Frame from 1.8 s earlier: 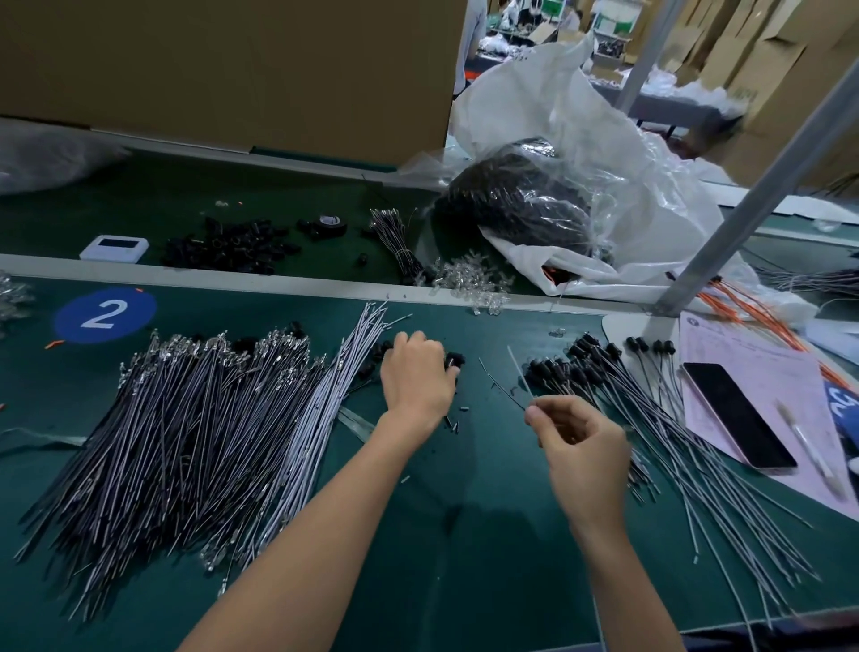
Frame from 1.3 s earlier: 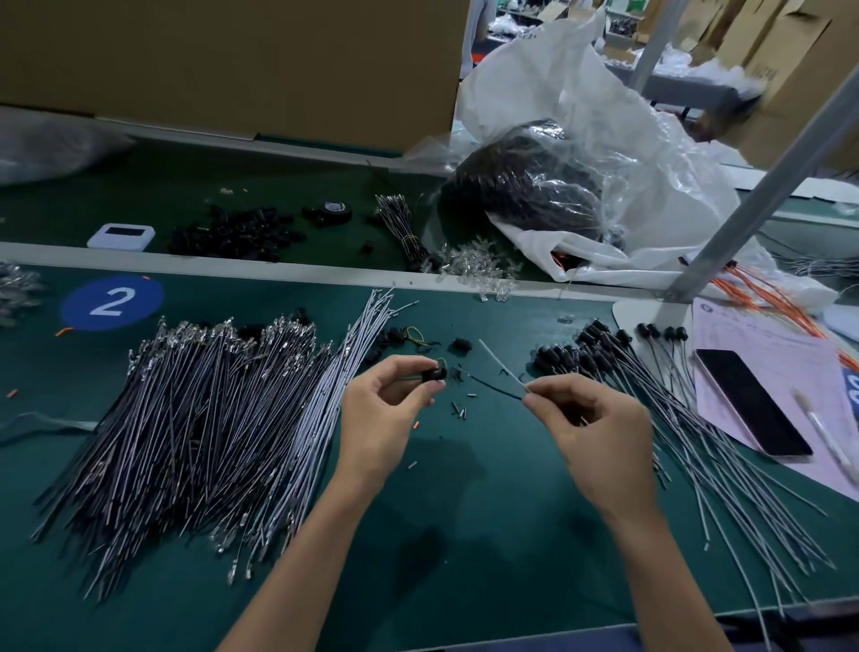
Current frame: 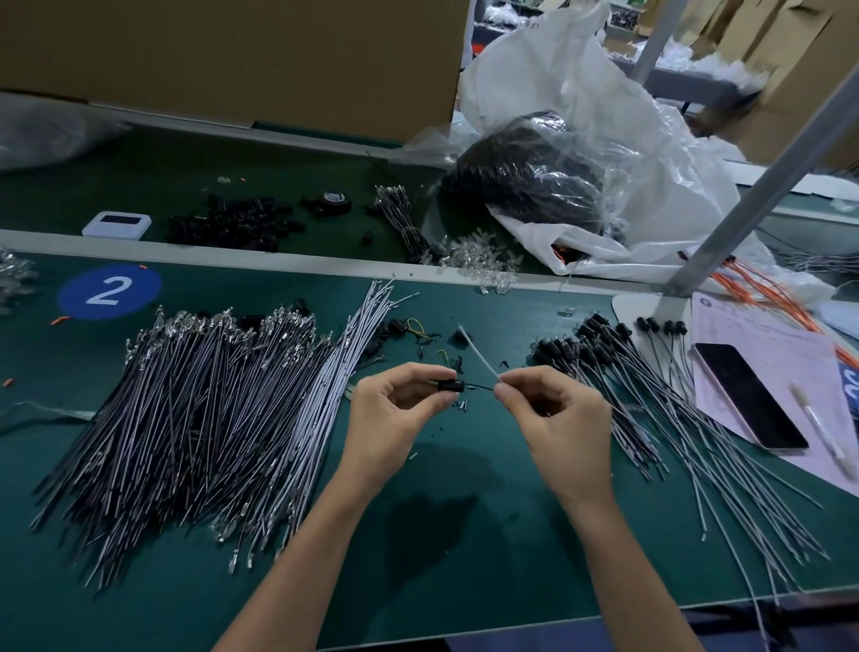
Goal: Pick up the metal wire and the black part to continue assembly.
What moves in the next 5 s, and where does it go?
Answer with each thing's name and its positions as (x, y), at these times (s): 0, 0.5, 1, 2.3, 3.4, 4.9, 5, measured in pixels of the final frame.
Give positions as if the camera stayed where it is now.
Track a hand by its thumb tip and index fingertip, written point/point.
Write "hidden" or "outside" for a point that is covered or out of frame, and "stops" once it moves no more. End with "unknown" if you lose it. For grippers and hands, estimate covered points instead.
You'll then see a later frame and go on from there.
small black plastic socket: (450, 386) (437, 370) (439, 367) (441, 370) (451, 381) (461, 387) (465, 392)
pair of white and black wires: (499, 383) (506, 382) (509, 389) (515, 397) (517, 395) (550, 498) (552, 503)
left hand: (458, 397)/(456, 373) (427, 370)/(431, 364) (431, 378)/(433, 362) (434, 379)/(438, 363) (448, 387)/(450, 371) (460, 396)/(460, 382) (464, 398)/(466, 386)
right hand: (495, 387)/(496, 384) (506, 385)/(506, 377) (513, 396)/(511, 386) (520, 398)/(518, 391) (489, 386)/(488, 380) (479, 383)/(479, 389) (480, 383)/(481, 388)

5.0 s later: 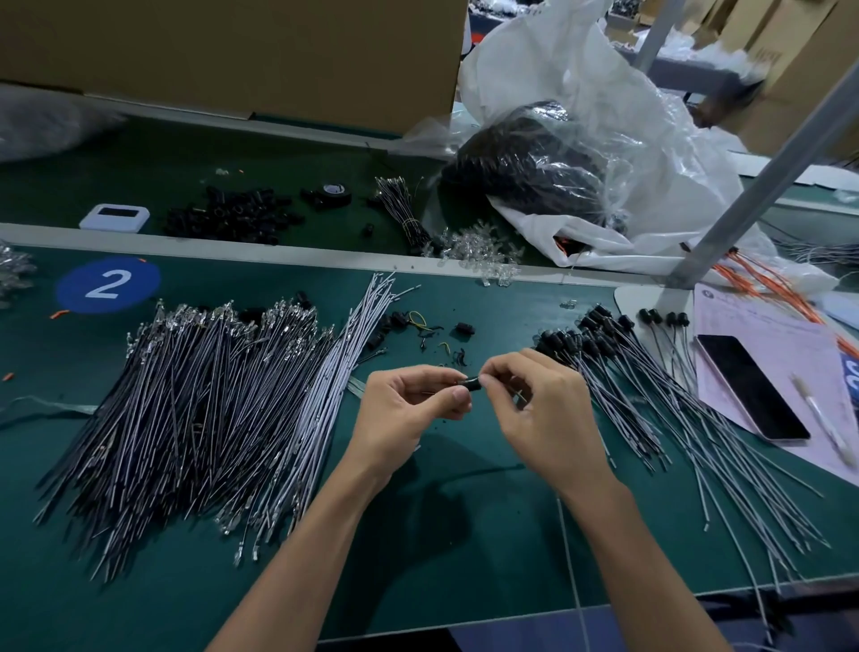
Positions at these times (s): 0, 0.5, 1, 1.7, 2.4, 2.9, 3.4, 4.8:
small black plastic socket: (470, 384) (464, 377) (467, 385) (470, 387) (473, 384) (493, 387) (496, 383) (464, 430)
pair of white and black wires: (557, 495) (558, 487) (566, 511) (547, 484) (543, 484) (467, 385) (465, 380) (418, 372)
left hand: (468, 391)/(470, 378) (465, 390)/(464, 372) (462, 392)/(464, 378) (468, 395)/(465, 381) (451, 375)/(454, 372) (443, 372)/(452, 371) (433, 368)/(445, 375) (359, 286)/(380, 295)
right hand: (484, 375)/(485, 381) (492, 381)/(487, 379) (490, 378)/(484, 384) (478, 395)/(469, 365) (474, 387)/(478, 383) (498, 387)/(493, 387) (501, 384)/(493, 386) (456, 442)/(470, 448)

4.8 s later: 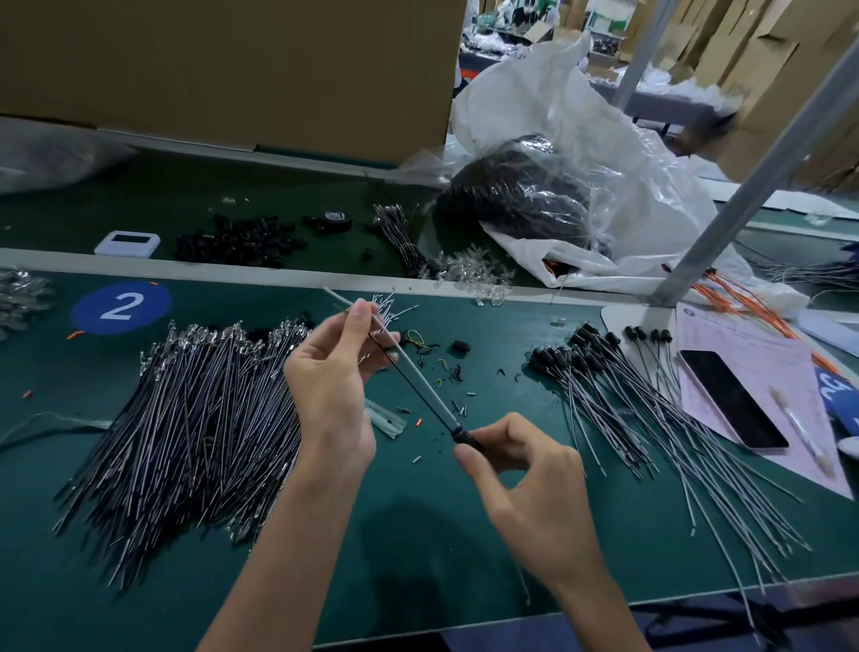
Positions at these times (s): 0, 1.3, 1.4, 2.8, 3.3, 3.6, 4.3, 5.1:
small black plastic socket: (462, 437) (495, 373) (510, 360) (465, 367) (453, 390) (459, 391) (464, 394) (467, 400)
pair of white and black wires: (419, 383) (382, 337) (386, 334) (500, 474) (497, 508) (499, 529) (496, 517) (494, 508)
left hand: (365, 305)/(384, 312) (248, 289)/(254, 294) (256, 300)/(258, 303) (480, 376)/(487, 366) (441, 357)/(445, 351) (442, 368)/(450, 360) (461, 384)/(458, 376) (471, 397)/(458, 384)
right hand: (455, 449)/(468, 453) (489, 384)/(500, 378) (505, 369)/(517, 361) (468, 399)/(459, 399) (456, 405)/(452, 406) (463, 403)/(455, 402) (467, 409)/(462, 394) (466, 414)/(464, 400)

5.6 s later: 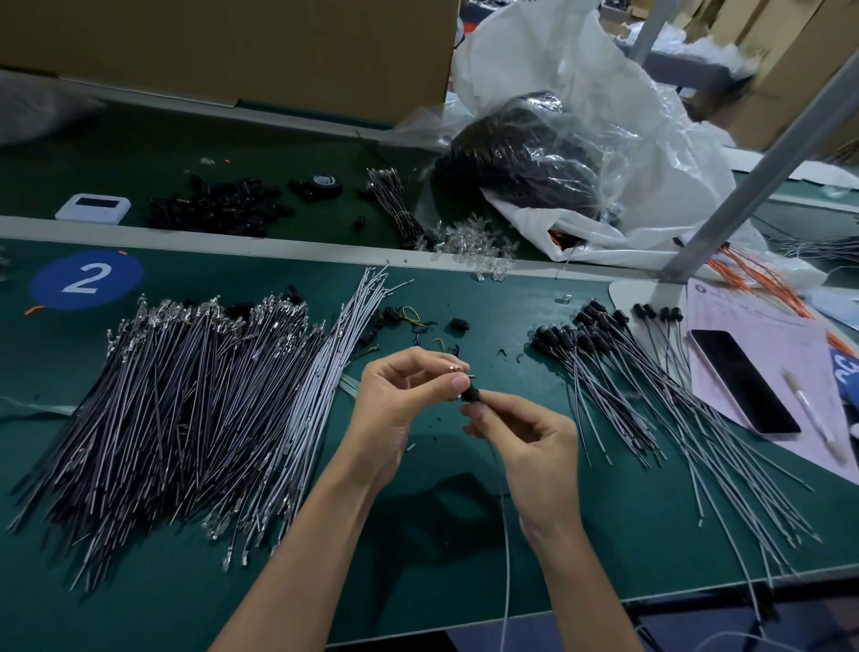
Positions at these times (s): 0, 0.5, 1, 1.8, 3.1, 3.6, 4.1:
small black plastic socket: (470, 393) (468, 385) (462, 386) (461, 364) (438, 346) (441, 349) (433, 345)
pair of white and black wires: (502, 504) (504, 501) (498, 500) (481, 495) (408, 463) (405, 470) (397, 480)
left hand: (469, 388)/(458, 379) (472, 381)/(462, 367) (460, 375)/(448, 371) (477, 383)/(477, 356) (444, 360)/(440, 344) (447, 361)/(444, 346) (446, 360)/(437, 341)
right hand: (469, 405)/(465, 389) (469, 403)/(466, 389) (461, 405)/(457, 393) (460, 380)/(454, 388) (500, 278)/(477, 270) (491, 302)/(487, 305) (457, 327)/(453, 320)

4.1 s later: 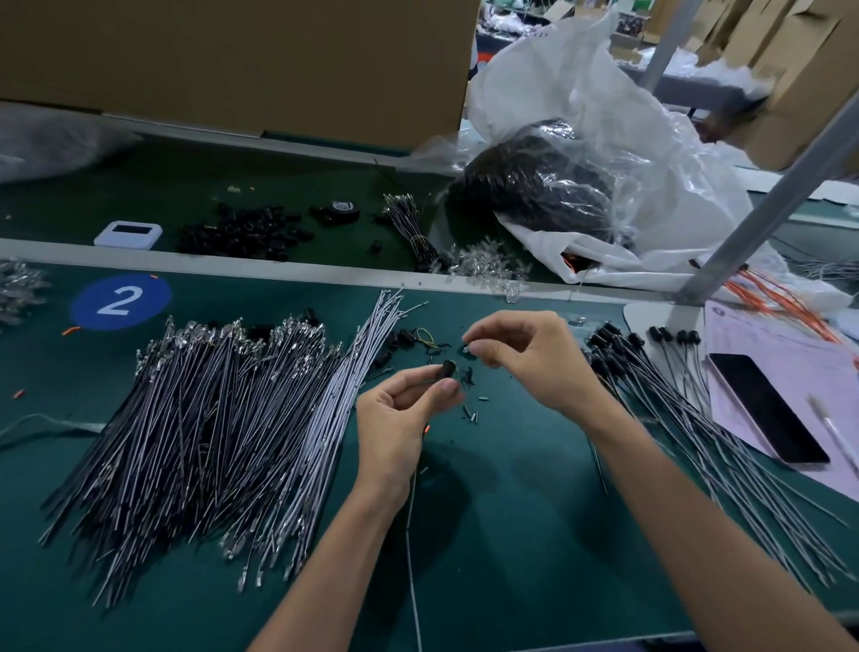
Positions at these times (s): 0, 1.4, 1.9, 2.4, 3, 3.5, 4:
small black plastic socket: (447, 370) (455, 387) (457, 382) (460, 372) (456, 374) (549, 373) (728, 316)
pair of white and black wires: (411, 504) (408, 523) (413, 513) (411, 508) (409, 510) (469, 510) (795, 455)
tiny clear plastic insert: (463, 350) (458, 381) (457, 376) (463, 364) hidden hidden hidden
left hand: (460, 384)/(451, 365) (455, 396)/(458, 381) (460, 385)/(461, 376) (455, 377)/(467, 372) (449, 379)/(460, 377) (518, 422)/(515, 425) (684, 644)/(675, 642)
right hand: (471, 351)/(466, 345) (462, 381)/(457, 383) (455, 370)/(445, 370) (466, 360)/(458, 354) (461, 364)/(460, 366) (559, 376)/(539, 377) (740, 332)/(720, 312)

